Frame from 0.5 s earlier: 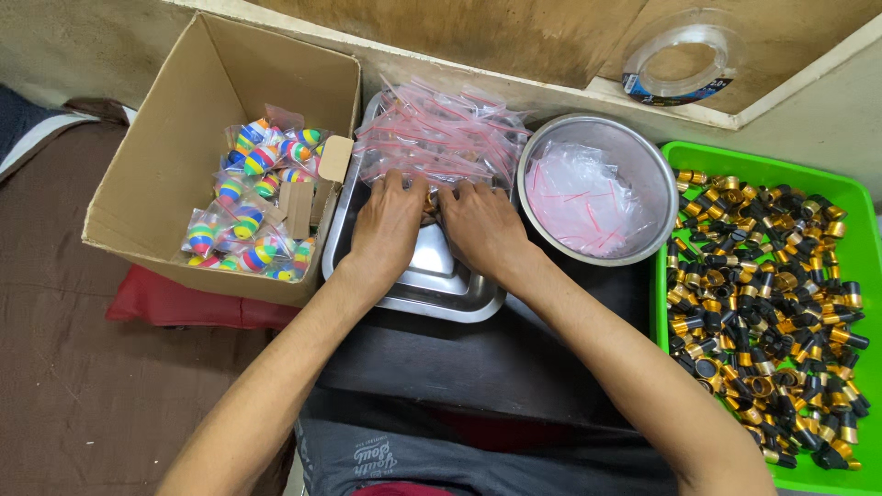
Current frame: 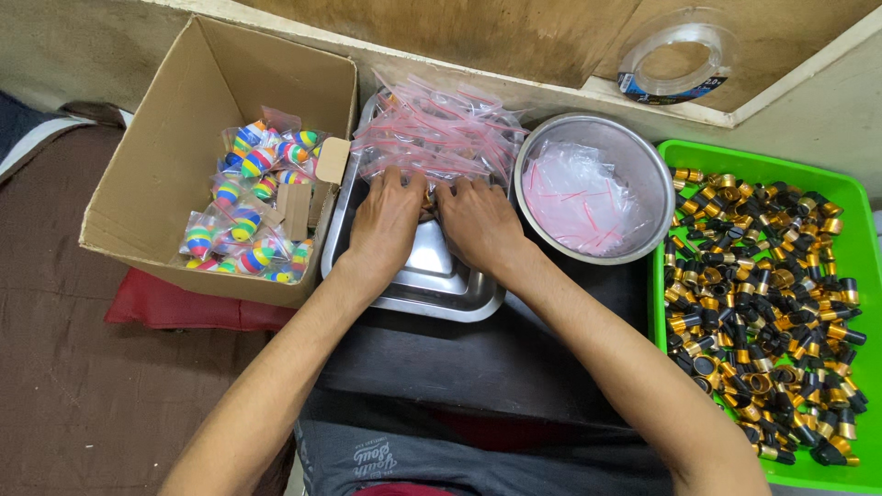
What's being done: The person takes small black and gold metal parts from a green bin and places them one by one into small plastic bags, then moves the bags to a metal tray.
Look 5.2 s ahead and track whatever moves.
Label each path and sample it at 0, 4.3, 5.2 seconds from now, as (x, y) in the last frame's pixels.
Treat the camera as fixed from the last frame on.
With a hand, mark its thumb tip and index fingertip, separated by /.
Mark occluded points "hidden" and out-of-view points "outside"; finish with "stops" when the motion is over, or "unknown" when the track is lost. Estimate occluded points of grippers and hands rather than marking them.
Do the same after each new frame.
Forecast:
left hand: (415, 218)/(416, 199) outside unknown
right hand: (455, 218)/(446, 202) (738, 236)/(735, 224) (760, 250)/(745, 243)

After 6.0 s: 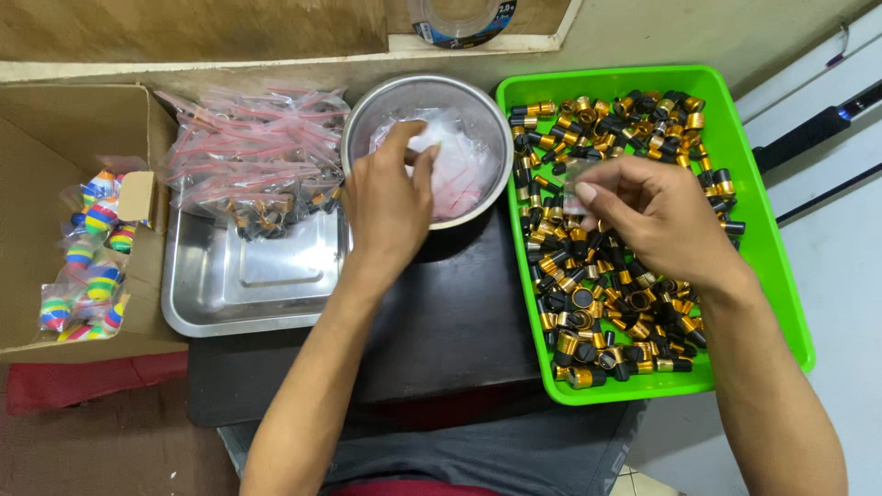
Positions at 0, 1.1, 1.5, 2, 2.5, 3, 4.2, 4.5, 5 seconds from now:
small clear zip bag: (582, 193) (534, 206) (533, 214) (529, 208) (527, 214) (528, 221) (545, 230) (534, 230) (513, 226)
black and gold metal part: hidden hidden hidden hidden hidden hidden hidden (701, 197) (563, 174)
left hand: (430, 155)/(426, 134) (530, 204)/(532, 198) (518, 207)/(523, 223) (512, 208)/(521, 219) (526, 219)/(527, 199) (543, 244)/(540, 206) (554, 250)/(555, 214) (541, 249)/(545, 220) (503, 216)/(531, 219)
right hand: (580, 201)/(570, 196) (549, 196)/(542, 196) (554, 187)/(544, 223) (548, 201)/(538, 219) (545, 216)/(525, 213) (552, 228)/(523, 235) (704, 227)/(697, 208) (709, 208)/(702, 199) (581, 173)/(582, 155)

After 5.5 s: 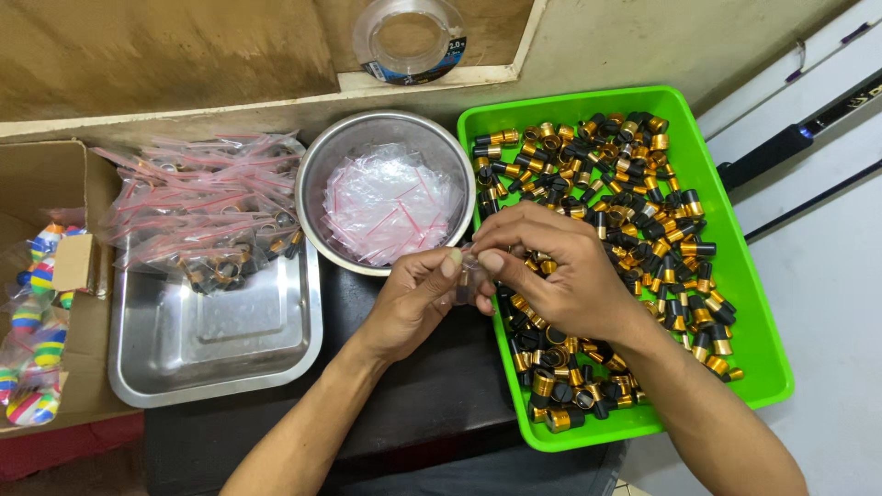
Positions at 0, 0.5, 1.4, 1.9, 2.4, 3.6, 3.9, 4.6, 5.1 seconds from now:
small clear zip bag: (470, 277) (468, 273) (471, 269) (468, 276) (454, 279) (257, 293) (258, 262) (268, 262) (257, 271)
black and gold metal part: (464, 280) (469, 278) (471, 275) (472, 285) (459, 287) (298, 263) (262, 258) hidden hidden
left hand: (460, 263)/(490, 276) (464, 262)/(480, 269) (463, 261)/(464, 259) (464, 265)/(471, 265) (450, 262)/(458, 262) (281, 286)/(278, 278) (247, 285)/(251, 282) (273, 292)/(266, 285) (272, 288)/(271, 275)
right hand: (483, 259)/(473, 258) (482, 267)/(473, 267) (492, 266)/(486, 242) (477, 266)/(472, 263) (476, 264)/(479, 273) (491, 252)/(495, 256) (493, 246)/(499, 254) (492, 248)/(500, 252) (487, 239)/(492, 255)

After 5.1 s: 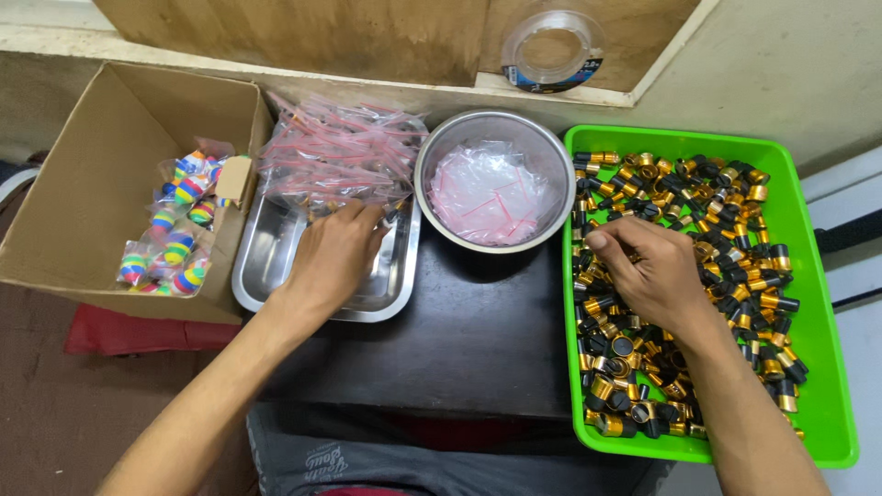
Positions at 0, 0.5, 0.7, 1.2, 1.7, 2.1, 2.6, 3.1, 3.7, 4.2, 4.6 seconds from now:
small clear zip bag: hidden hidden hidden (488, 170) (565, 225) (546, 228) (540, 234) (552, 233) (550, 242) (545, 250) (534, 260)
left hand: (380, 238)/(382, 227) (454, 207)/(467, 211) (457, 200)/(464, 202) (481, 194)/(470, 192) (545, 235)/(546, 244) (533, 220)/(544, 219) (534, 230)/(537, 231) (537, 223)/(542, 235) (542, 224)/(546, 245) (566, 289)/(563, 206) (560, 278)/(567, 241)
right hand: (593, 232)/(590, 251) (587, 237)/(588, 252) (584, 239)/(585, 252) (580, 240)/(583, 253) (595, 235)/(584, 205) (570, 225)/(560, 215) (559, 230)/(554, 229) (613, 217)/(583, 215) (558, 265)/(557, 262) (566, 258)/(553, 253) (549, 279)/(530, 253)

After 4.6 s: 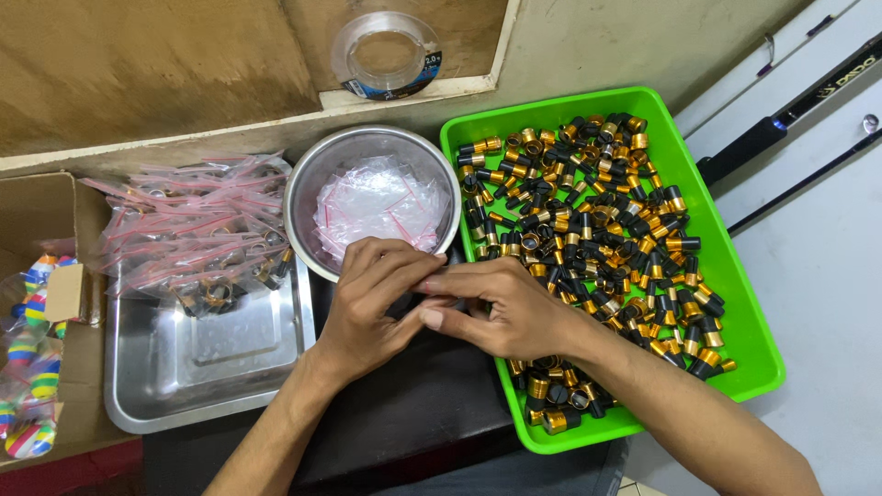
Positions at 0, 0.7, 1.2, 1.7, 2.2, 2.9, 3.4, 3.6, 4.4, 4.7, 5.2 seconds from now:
small clear zip bag: (413, 299) (413, 283) (416, 277) (420, 277) (425, 275) (395, 260) (403, 261) (405, 260) (449, 237) (453, 237) (431, 279)
black and gold metal part: hidden hidden hidden hidden (627, 229) (428, 235) (406, 262) (412, 261) (439, 255) (441, 258) (437, 281)
left hand: (448, 308)/(445, 266) (441, 293)/(430, 251) (442, 292)/(421, 249) (445, 292)/(425, 248) (446, 293)/(423, 247) (425, 272)/(387, 231) (431, 278)/(404, 239) (428, 277)/(403, 237) (400, 264)/(407, 245) (398, 263)/(402, 239) (448, 299)/(439, 261)
right hand: (432, 317)/(406, 294) (424, 326)/(406, 281) (526, 271)/(507, 255) (639, 257)/(638, 231) (628, 243)/(627, 219) (439, 248)/(430, 220) (425, 267)/(415, 243) (419, 276)/(412, 254) (484, 223)/(475, 229) (490, 221)/(481, 225) (460, 256)/(447, 260)

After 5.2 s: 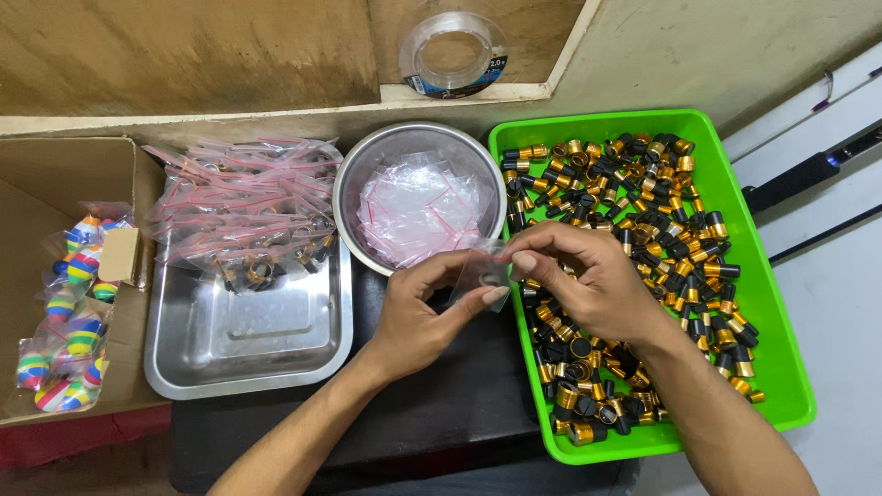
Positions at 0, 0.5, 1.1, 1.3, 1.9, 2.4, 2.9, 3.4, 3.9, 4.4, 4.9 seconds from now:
small clear zip bag: (484, 277) (481, 267) (482, 274) (480, 276) (482, 289) (477, 274) (478, 290) (432, 297) (276, 291) (278, 277) hidden
black and gold metal part: (489, 280) (482, 274) (480, 281) (478, 283) (480, 298) (473, 282) (471, 302) (434, 310) (276, 301) (283, 290) hidden
left hand: (498, 299)/(492, 260) (495, 287)/(490, 260) (470, 269)/(473, 265) (471, 270)/(475, 270) (477, 280)/(490, 282) (457, 263)/(466, 269) (473, 287)/(476, 283) (423, 293)/(424, 277) (240, 327)/(224, 311) (248, 320)/(223, 310) (252, 295)/(230, 294)
right hand: (517, 257)/(503, 260) (515, 262)/(504, 241) (508, 271)/(502, 243) (499, 278)/(492, 260) (488, 287)/(486, 289) (506, 273)/(505, 277) (496, 287)/(492, 277) (461, 279)/(447, 270) (301, 297)/(291, 285) (310, 261)/(302, 253) (297, 294)/(290, 291)

